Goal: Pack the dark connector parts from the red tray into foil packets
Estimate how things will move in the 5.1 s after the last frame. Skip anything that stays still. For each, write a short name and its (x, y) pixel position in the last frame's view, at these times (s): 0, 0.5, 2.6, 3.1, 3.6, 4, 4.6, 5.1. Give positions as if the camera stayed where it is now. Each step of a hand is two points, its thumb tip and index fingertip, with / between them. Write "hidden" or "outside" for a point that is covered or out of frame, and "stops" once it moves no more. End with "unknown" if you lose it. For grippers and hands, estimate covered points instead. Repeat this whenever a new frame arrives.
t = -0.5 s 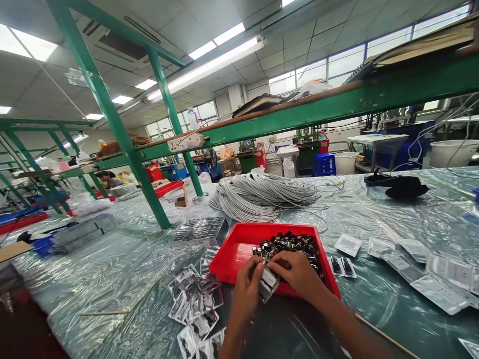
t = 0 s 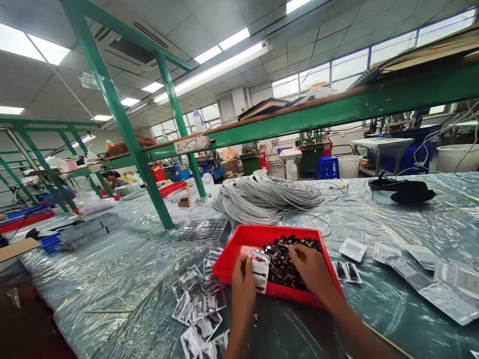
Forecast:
silver foil packet: (257, 269) (271, 264) hidden (273, 260) (270, 258) (268, 260) (271, 266) (220, 252)
left hand: (253, 255)/(255, 262) (263, 262)/(266, 264) unknown
right hand: (289, 250)/(287, 255) (275, 255)/(282, 269) unknown

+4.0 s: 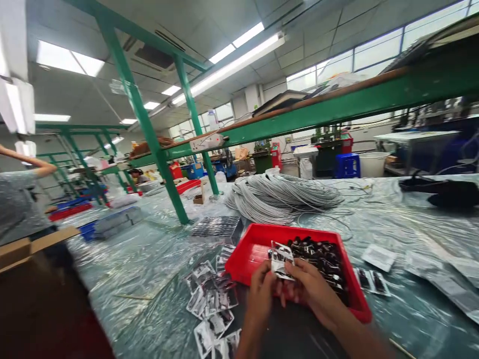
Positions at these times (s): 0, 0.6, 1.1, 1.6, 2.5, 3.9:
thin wooden stick: (401, 349) (401, 349) (401, 349) outside hidden hidden
silver foil packet: (282, 261) (286, 268) (233, 249) hidden hidden hidden
left hand: (278, 270)/(281, 274) (287, 275)/(285, 282) (237, 260)/(235, 265) (248, 256)/(247, 252) (339, 335)/(339, 336) outside/(372, 355)
right hand: (283, 260)/(284, 270) (282, 275)/(292, 274) (299, 251)/(293, 247) outside unknown

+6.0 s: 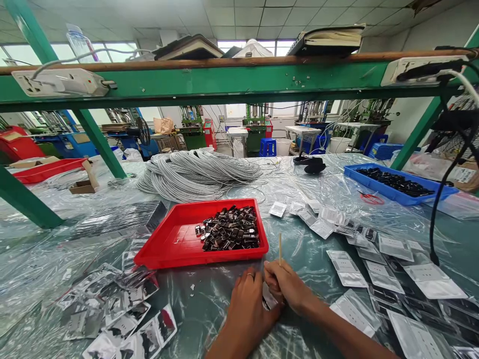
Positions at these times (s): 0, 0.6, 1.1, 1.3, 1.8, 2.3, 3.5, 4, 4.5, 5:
thin wooden stick: (280, 253) (299, 241) (280, 249) (294, 239) (305, 259) stops
silver foil packet: (268, 295) (275, 291) (275, 297) (269, 285) (238, 262) (219, 261) (226, 242) (225, 251) (223, 259) (224, 259)
left hand: (276, 303)/(266, 274) (280, 303)/(272, 280) (278, 306)/(270, 281) (275, 304)/(267, 277) (235, 248)/(238, 251) (216, 244)/(218, 250) (217, 244)/(221, 243) (217, 248)/(220, 249) (218, 248)/(222, 255) (219, 248)/(221, 255)
right hand: (262, 260)/(274, 284) (274, 241)/(281, 263) (267, 255)/(279, 274) (282, 244)/(293, 255) (242, 249)/(241, 253) (215, 251)/(217, 247) (225, 233)/(222, 234) (224, 236)/(225, 236) (217, 250)/(222, 250) (226, 244)/(224, 243)

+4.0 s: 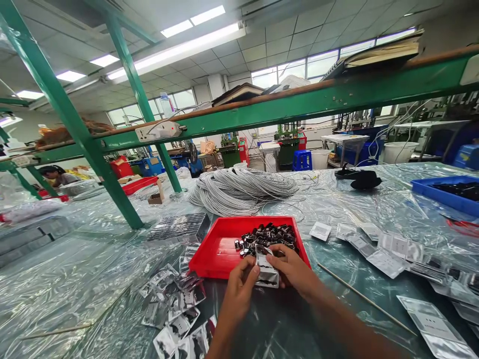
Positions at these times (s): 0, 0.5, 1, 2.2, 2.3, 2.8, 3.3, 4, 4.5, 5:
silver foil packet: (267, 269) (267, 278) (267, 279) (263, 267) (259, 262) (259, 250) (261, 249) (256, 258) (257, 258) (241, 250)
left hand: (261, 265)/(262, 267) (262, 266)/(265, 273) (262, 266)/(264, 273) (256, 258)/(256, 270) (253, 256)/(254, 267) (259, 258)/(262, 265) (259, 260)/(261, 269) (255, 264)/(255, 273) (264, 271)/(261, 282) (235, 256)/(237, 268)
right hand: (266, 254)/(266, 253) (260, 267)/(265, 268) (268, 263)/(266, 261) (269, 252)/(269, 257) (278, 240)/(278, 243) (267, 249)/(270, 263) (267, 248)/(267, 263) (260, 257)/(263, 265) (265, 271)/(263, 271) (267, 254)/(264, 253)

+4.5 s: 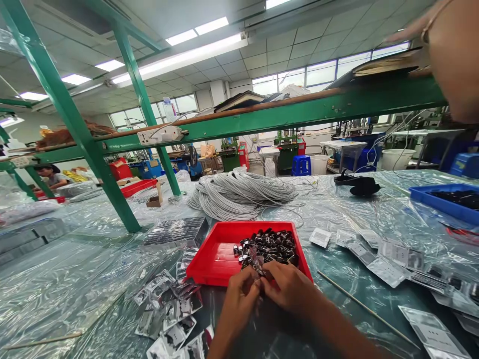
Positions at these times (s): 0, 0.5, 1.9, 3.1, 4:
thin wooden stick: (367, 308) (367, 308) outside (292, 325) hidden
silver foil packet: (256, 265) (240, 257) hidden hidden hidden
silver foil packet: hidden hidden (335, 334) outside outside
left hand: (263, 279)/(260, 291) (233, 262)/(235, 275) (246, 290)/(250, 291) outside outside
right hand: (264, 279)/(262, 278) (266, 260)/(263, 260) outside (264, 324)/(272, 358) unknown

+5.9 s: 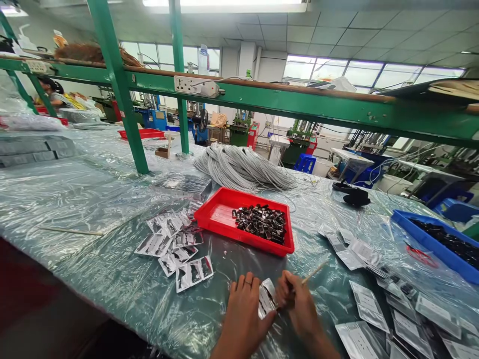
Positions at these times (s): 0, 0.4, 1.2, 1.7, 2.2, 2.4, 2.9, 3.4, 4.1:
thin wooden stick: (307, 278) (287, 266) stops
silver foil packet: (267, 298) (259, 271) (251, 223) (251, 228) (250, 217) (253, 213) (251, 219) (252, 225) (252, 210)
left hand: (270, 310)/(263, 286) (257, 261)/(259, 259) (252, 209)/(250, 214) (252, 212)/(249, 219) (248, 209)/(249, 214) (248, 211)/(251, 217) (250, 213)/(251, 218) (251, 215)/(251, 222) (246, 210)/(247, 213)
right hand: (290, 270)/(293, 292) (293, 267)/(292, 265) (254, 211)/(250, 211) (256, 214)/(254, 218) (256, 209)/(256, 216) (258, 206)/(258, 212) (255, 209)/(251, 221) (250, 218)/(255, 220) (255, 212)/(254, 217)

